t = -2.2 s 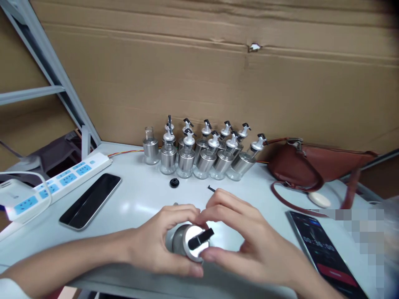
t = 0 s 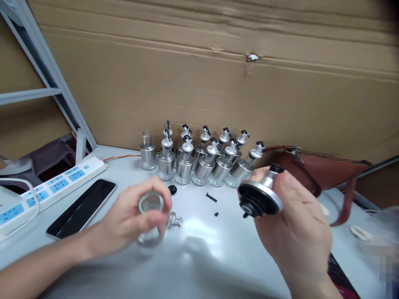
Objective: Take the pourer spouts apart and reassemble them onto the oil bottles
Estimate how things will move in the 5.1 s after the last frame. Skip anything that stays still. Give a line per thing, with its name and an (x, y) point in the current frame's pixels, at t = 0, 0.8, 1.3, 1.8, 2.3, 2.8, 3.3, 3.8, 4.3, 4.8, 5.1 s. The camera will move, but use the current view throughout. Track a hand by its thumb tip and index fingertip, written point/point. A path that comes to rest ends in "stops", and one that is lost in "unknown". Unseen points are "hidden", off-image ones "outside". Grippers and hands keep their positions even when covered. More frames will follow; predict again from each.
glass oil bottle with steel sleeve: (152, 219) (145, 163) (149, 162) stops
silver pourer spout: (263, 192) (262, 191) (221, 196) (192, 221) (185, 229) (190, 236) (190, 236) (190, 235) (190, 235) (190, 234) (186, 235)
black spout lever: (277, 169) (284, 170) (236, 178) (197, 206) (191, 214) (211, 195) (209, 199) (210, 200) (211, 199) stops
black ribbed rubber stopper: (252, 204) (247, 201) (210, 205) (187, 228) (185, 234) (183, 240) stops
left hand: (166, 219)/(166, 213) (149, 162)/(141, 139) unknown
right hand: (280, 171)/(254, 186) (285, 175)/(254, 184) (229, 182)/(216, 194) (193, 209)/(201, 225) (188, 223)/(183, 207) (212, 197)/(209, 200) (214, 202)/(210, 203) (212, 203)/(209, 205) (216, 200)/(210, 200) (214, 201)/(211, 204) (197, 221)/(195, 233)

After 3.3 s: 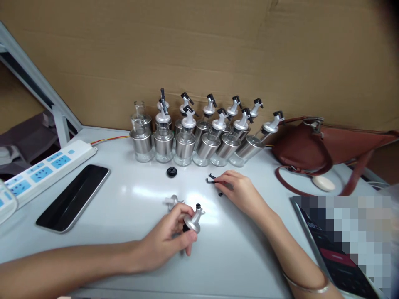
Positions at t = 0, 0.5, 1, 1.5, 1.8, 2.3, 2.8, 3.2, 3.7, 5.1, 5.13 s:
silver pourer spout: (194, 222) (194, 221) (194, 221) (194, 220) (190, 222) (193, 232) (194, 227) (194, 226) (194, 226) (199, 230) (199, 230)
small black spout tip cap: (198, 206) (199, 206) (199, 207) (199, 205) (197, 208) (209, 199) (217, 193) (223, 190) (223, 191) (221, 201) (221, 201)
left hand: (197, 230)/(192, 221) (198, 230)/(193, 222) (198, 230)/(192, 222) (195, 226)/(192, 223) (187, 218)/(190, 226) (191, 227)/(191, 236) (193, 229)/(193, 229) (194, 229)/(193, 229) (195, 227)/(194, 227) (196, 219)/(187, 231) (197, 218)/(185, 233)
right hand: (217, 182)/(212, 184) (215, 183)/(212, 185) (219, 181)/(213, 180) (218, 182)/(214, 185) (202, 208)/(199, 218) (196, 215)/(207, 233) (221, 186)/(218, 188) (228, 190)/(224, 192) (228, 190)/(220, 193) (196, 255)/(197, 234) (197, 254)/(197, 233)

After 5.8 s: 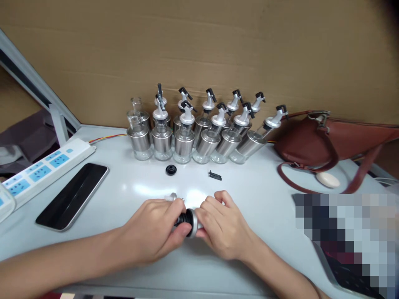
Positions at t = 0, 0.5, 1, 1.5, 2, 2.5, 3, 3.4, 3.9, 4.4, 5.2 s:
silver pourer spout: (195, 223) (195, 216) (195, 212) (193, 222) (187, 221) (189, 210) (177, 220) (177, 217) (171, 215) stops
black ribbed rubber stopper: (185, 221) (188, 214) (187, 211) (183, 219) (180, 217) (170, 191) (160, 169) (160, 170) (161, 170) (162, 171) (159, 170)
silver pourer spout: (173, 197) (173, 197) (173, 197) (173, 197) (173, 197) (173, 197) (173, 197) (173, 197) (170, 199) (147, 188) (147, 188)
left hand: (188, 217)/(182, 224) (186, 207)/(189, 218) (187, 206)/(182, 215) (185, 226)/(183, 212) (182, 205)/(171, 216) (177, 186)/(162, 194) (156, 168)/(161, 170) (176, 215)/(180, 185) (170, 191)/(172, 178) (156, 168)/(163, 172) (164, 218)/(169, 207)
right hand: (199, 230)/(194, 220) (201, 219)/(206, 234) (197, 196)/(209, 228) (191, 212)/(205, 232) (187, 226)/(193, 233) (194, 214)/(190, 221) (186, 222)/(183, 223) (188, 219)/(188, 224) (186, 224)/(178, 218) (185, 227)/(175, 221) (252, 140)/(272, 126)

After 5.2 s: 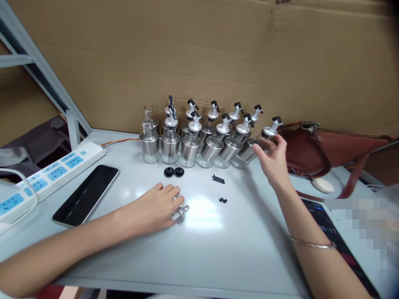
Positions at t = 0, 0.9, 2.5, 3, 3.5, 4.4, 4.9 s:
silver pourer spout: (181, 213) (170, 197) stops
glass oil bottle with steel sleeve: (251, 151) (264, 196) (221, 259) (221, 253) (220, 257) (280, 177) (259, 167)
silver pourer spout: (272, 130) (304, 165) (242, 221) (238, 206) (233, 188) (350, 170) (296, 167)
black spout lever: (277, 120) (313, 154) (250, 198) (245, 184) (237, 173) (367, 168) (305, 166)
left hand: (173, 218)/(177, 207) (194, 244)/(206, 239) outside/(230, 253) outside/(237, 251) outside/(225, 249) (201, 280)/(220, 233) (198, 261)/(219, 236)
right hand: (252, 147)/(270, 135) (277, 163)/(276, 166) (261, 242)/(217, 217) (261, 215)/(222, 208) (246, 185)/(225, 191) (312, 154)/(336, 165) (276, 157)/(298, 160)

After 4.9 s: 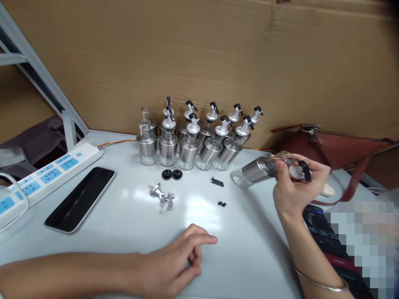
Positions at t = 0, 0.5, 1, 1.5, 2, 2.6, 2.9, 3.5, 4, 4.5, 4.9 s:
glass oil bottle with steel sleeve: (258, 170) (256, 171) (250, 155) stops
silver pourer spout: (297, 171) (285, 177) (269, 173) (223, 204) (193, 218) (191, 240) (195, 250) (198, 274) (199, 282) (190, 230) (190, 229)
black spout lever: (306, 170) (286, 172) (269, 169) (224, 201) (200, 209) (198, 224) (201, 233) (205, 254) (215, 216) (222, 192) (218, 185)
left hand: (195, 269)/(217, 244) (196, 264)/(214, 237) (200, 268)/(210, 234) (207, 248)/(206, 221) (200, 232)/(201, 218) (200, 264)/(195, 262) (202, 276)/(191, 267) outside/(194, 279) outside/(192, 294) (206, 246)/(197, 229) (208, 244)/(197, 230)
right hand: (276, 160)/(298, 164) (272, 163)/(275, 170) (257, 164)/(255, 167) (210, 201)/(207, 200) (193, 225)/(190, 206) (196, 244)/(191, 220) (195, 249)/(194, 230) (199, 261)/(206, 252) (201, 259)/(206, 259) (223, 182)/(223, 192) (226, 187)/(222, 191)

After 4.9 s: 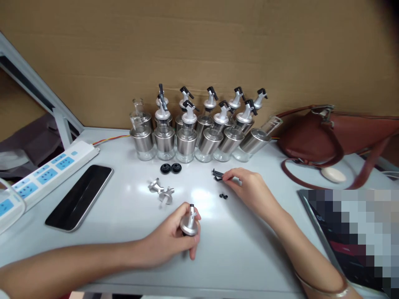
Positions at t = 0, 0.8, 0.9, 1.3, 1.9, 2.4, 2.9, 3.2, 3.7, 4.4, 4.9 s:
silver pourer spout: (190, 224) (190, 225) (190, 225) (190, 225) (190, 226) (191, 225) (190, 226) (191, 224) (194, 222) (193, 216) (198, 220)
left hand: (208, 240)/(196, 224) (205, 244)/(198, 229) (206, 245)/(198, 229) (205, 244)/(198, 229) (202, 245)/(197, 229) (204, 246)/(198, 230) (204, 245)/(198, 229) (206, 242)/(196, 223) (205, 237)/(199, 222) (198, 220)/(198, 221) (206, 230)/(207, 220)
right hand: (227, 179)/(224, 183) (224, 178)/(220, 180) (225, 178)/(220, 180) (226, 176)/(221, 179) (223, 177)/(220, 179) (224, 181)/(220, 182) (219, 185)/(215, 184) (217, 185)/(212, 181) (203, 205)/(192, 204) (202, 205)/(202, 214) (205, 205)/(212, 223)

